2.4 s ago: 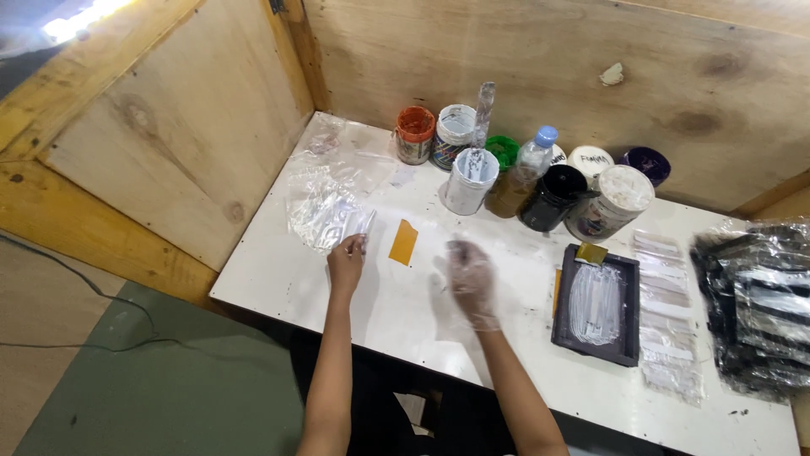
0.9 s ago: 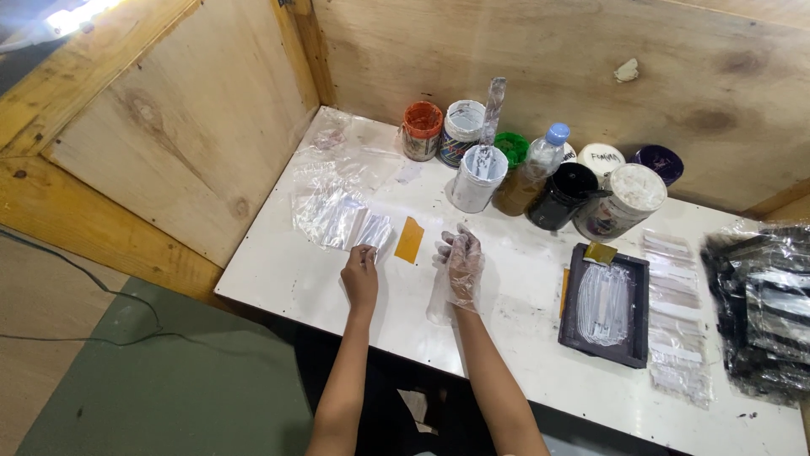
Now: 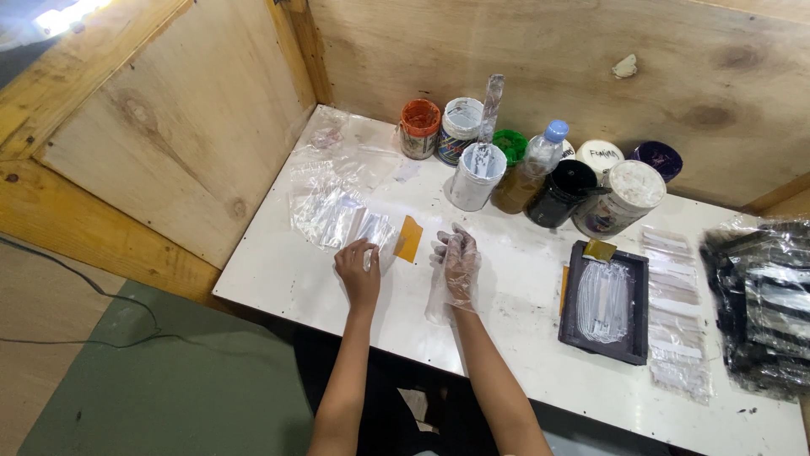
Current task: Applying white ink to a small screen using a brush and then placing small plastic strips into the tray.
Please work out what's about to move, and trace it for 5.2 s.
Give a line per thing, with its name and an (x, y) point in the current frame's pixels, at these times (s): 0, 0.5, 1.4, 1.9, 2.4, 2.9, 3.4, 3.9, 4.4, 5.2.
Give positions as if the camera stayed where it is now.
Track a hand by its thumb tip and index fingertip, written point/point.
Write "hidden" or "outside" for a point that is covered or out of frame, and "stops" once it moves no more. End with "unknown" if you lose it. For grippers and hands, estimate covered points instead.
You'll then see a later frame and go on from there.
long clear plastic strip: (357, 224) (359, 226) (382, 234) (397, 244) (395, 245) (426, 250) (445, 245) (451, 246) stops
left hand: (375, 250)/(374, 248) (378, 251)/(378, 249) (385, 255)/(383, 253) (364, 235)/(366, 231) (342, 230)/(344, 226) (385, 242)/(382, 236) (407, 224)/(418, 216) (405, 245)/(401, 239) (411, 253)/(408, 246) (413, 257)/(409, 251)
right hand: (454, 236)/(454, 227) (401, 253)/(412, 230) (444, 256)/(464, 230) (460, 271)/(482, 244) (475, 268)/(498, 245) (517, 270)/(548, 250) (545, 257)/(569, 227) (549, 265)/(575, 241) (552, 268)/(578, 244) (555, 270)/(588, 245)

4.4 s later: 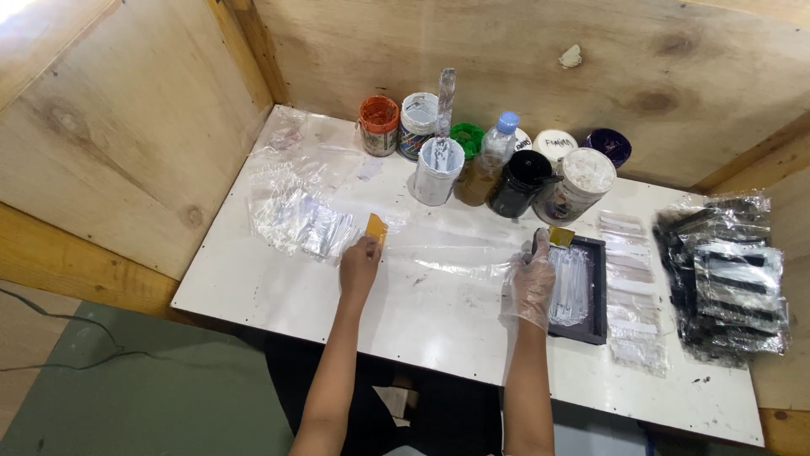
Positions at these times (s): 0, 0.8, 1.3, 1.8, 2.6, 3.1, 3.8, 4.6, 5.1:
left hand: (377, 250)/(374, 243) (379, 253)/(375, 248) (380, 252)/(374, 246) (430, 262)/(413, 236) (437, 253)/(414, 227) (452, 260)/(432, 233) (505, 274)/(489, 245) (529, 274)/(519, 253) (493, 261)/(487, 245)
right hand: (515, 256)/(539, 231) (517, 258)/(547, 232) (514, 260)/(542, 230) (516, 255)/(536, 230) (520, 249)/(538, 227) (518, 251)/(542, 227) (582, 258)/(615, 255) (609, 287)/(623, 283) (591, 302)/(599, 301)

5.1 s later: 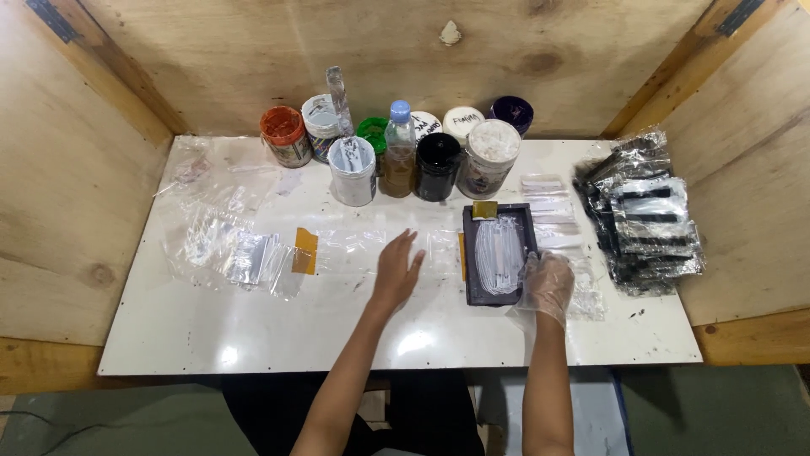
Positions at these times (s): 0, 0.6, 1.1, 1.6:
dark screen printing frame: (500, 255) (445, 258) stops
small yellow squeegee: (485, 210) (427, 213) stops
left hand: (422, 250)/(416, 234) (381, 260)/(377, 247) (416, 269)/(412, 247) (420, 274)/(416, 249)
right hand: (530, 264)/(538, 261) (475, 263)/(482, 257) (476, 263)/(482, 254) (478, 233)/(486, 228)

